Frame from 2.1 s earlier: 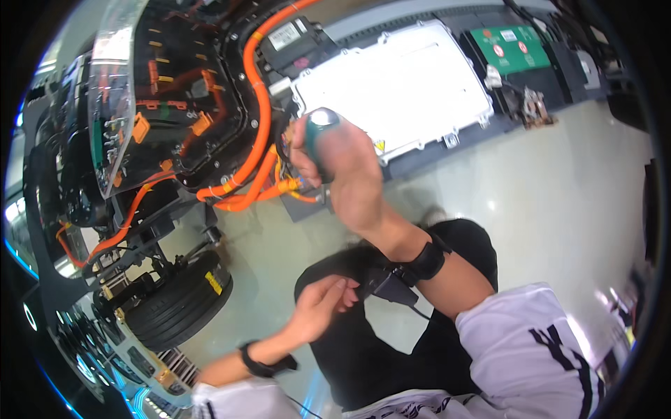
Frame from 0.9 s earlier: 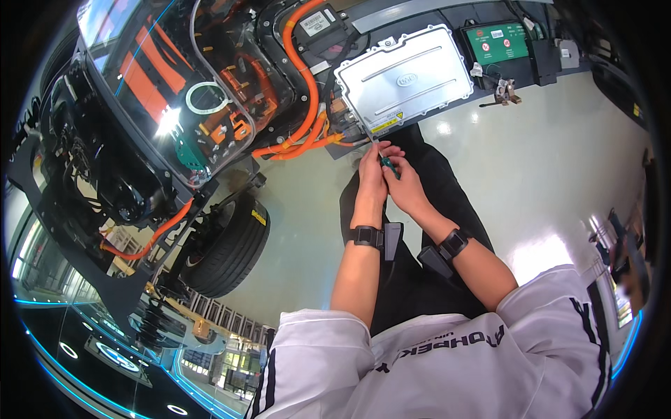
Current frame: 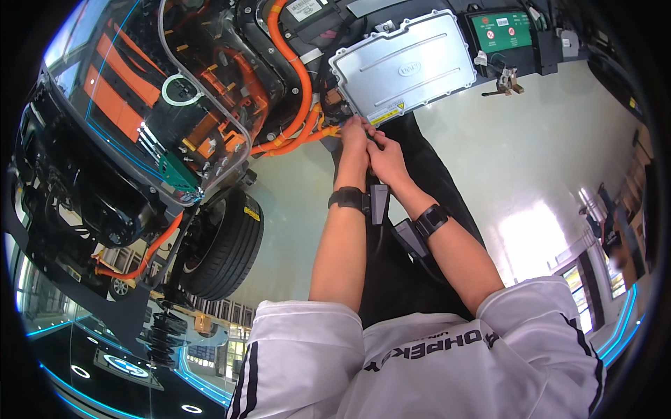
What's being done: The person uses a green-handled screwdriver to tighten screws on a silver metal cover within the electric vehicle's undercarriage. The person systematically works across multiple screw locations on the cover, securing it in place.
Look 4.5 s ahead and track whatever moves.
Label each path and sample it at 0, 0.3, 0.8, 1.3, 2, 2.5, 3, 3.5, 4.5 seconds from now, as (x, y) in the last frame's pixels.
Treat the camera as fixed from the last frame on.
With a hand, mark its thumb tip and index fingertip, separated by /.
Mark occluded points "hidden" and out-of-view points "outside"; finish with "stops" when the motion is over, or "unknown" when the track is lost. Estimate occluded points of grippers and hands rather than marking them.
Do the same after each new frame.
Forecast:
green-handled screwdriver: (372, 139) (371, 138) (372, 136) (368, 141) (369, 140) (362, 128) (370, 129) (369, 136) (374, 131)
right hand: (367, 140)/(368, 135) (367, 140)/(364, 142) (367, 139)/(364, 139) (365, 143)/(359, 141) (366, 126)/(359, 134) (357, 132)/(359, 143) (361, 133)/(367, 139) (366, 142)/(374, 119) (369, 143)/(374, 124)

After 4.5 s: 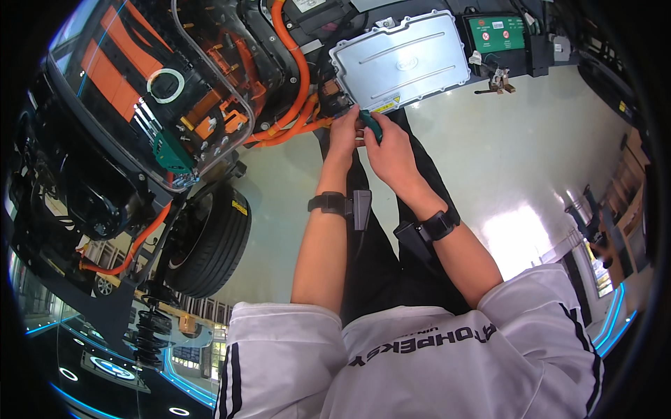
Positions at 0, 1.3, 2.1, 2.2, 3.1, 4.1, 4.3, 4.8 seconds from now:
green-handled screwdriver: (370, 124) (361, 124) (363, 133) (364, 127) (363, 138) (366, 129) (357, 124) (360, 111)
left hand: (358, 110)/(363, 118) (349, 103)/(359, 113) (354, 106)/(362, 117) (351, 105)/(361, 117) (347, 108)/(349, 107) (355, 99)/(345, 93) (347, 100)/(338, 93) (338, 89)/(337, 94)

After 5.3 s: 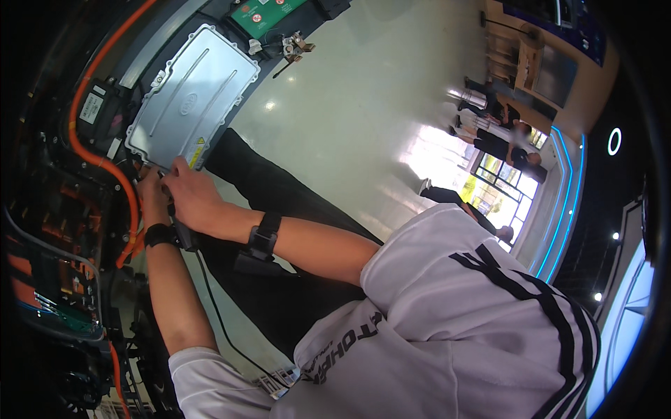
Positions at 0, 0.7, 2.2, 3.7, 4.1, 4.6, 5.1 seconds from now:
green-handled screwdriver: (166, 189) (171, 186) (177, 194) (190, 189) (190, 189) (179, 185) (178, 196)
left hand: (160, 163)/(159, 167) (165, 162)/(163, 166) (164, 163)/(169, 165) (173, 181)/(183, 177) (174, 182)/(184, 177) (173, 182)/(186, 178) (169, 189)/(181, 178)
right hand: (181, 201)/(172, 189) (175, 195)/(170, 177) (185, 201)/(173, 189) (182, 196)/(186, 180) (183, 198)/(185, 181) (188, 205)/(183, 192) (173, 210)/(177, 189)

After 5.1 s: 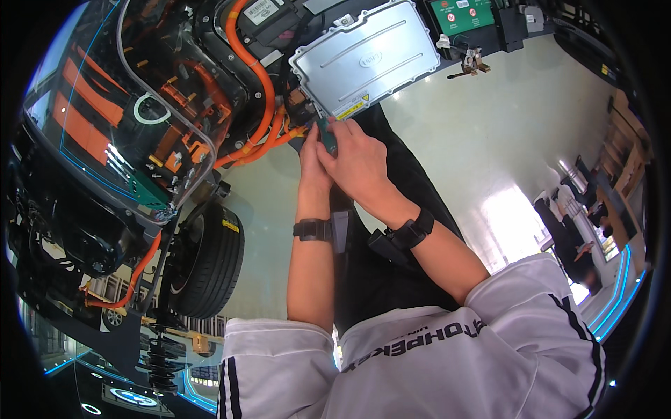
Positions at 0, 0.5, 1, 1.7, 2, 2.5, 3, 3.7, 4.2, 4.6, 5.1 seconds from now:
green-handled screwdriver: (326, 135) (332, 138) (331, 127) (337, 129) (334, 129) (335, 136) (344, 129) (360, 124) (360, 125) (376, 128) (393, 132)
left hand: (314, 124)/(330, 120) (317, 123)/(332, 121) (315, 116)/(330, 116) (317, 116)/(324, 114) (315, 107)/(317, 108) (309, 98)/(315, 108) (316, 98)/(319, 105) (314, 99)/(321, 105) (312, 97)/(320, 106) (312, 99)/(319, 106) (245, 151)/(241, 155)
right hand: (323, 145)/(336, 128) (328, 145)/(337, 129) (328, 139)/(341, 121) (335, 139)/(343, 115) (340, 140)/(338, 121) (348, 145)/(336, 126) (349, 140)/(336, 125) (364, 129)/(362, 116) (367, 131)/(366, 118) unknown

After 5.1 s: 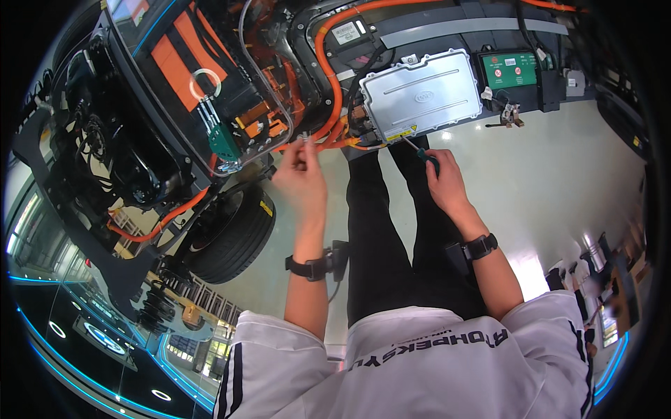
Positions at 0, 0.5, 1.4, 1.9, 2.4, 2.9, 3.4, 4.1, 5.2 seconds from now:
green-handled screwdriver: (428, 158) (431, 161) (476, 137) (484, 97) (481, 91) (481, 94) (480, 94) (488, 82) (495, 79)
small metal screw: (305, 136) (234, 117) hidden hidden hidden hidden hidden hidden hidden
left hand: (312, 139)/(307, 141) (232, 119)/(226, 121) (453, 110)/(457, 116) (474, 80)/(469, 79) (470, 78)/(474, 77) (471, 79)/(469, 78) (470, 81)/(473, 81) (482, 68)/(481, 77) (485, 66)/(485, 76)
right hand: (431, 162)/(431, 152) (434, 164)/(433, 155) (476, 144)/(478, 131) (488, 98)/(490, 91) (482, 91)/(482, 85) (481, 92)/(480, 86) (479, 92)/(480, 88) (485, 79)/(491, 77) (498, 80)/(503, 70)

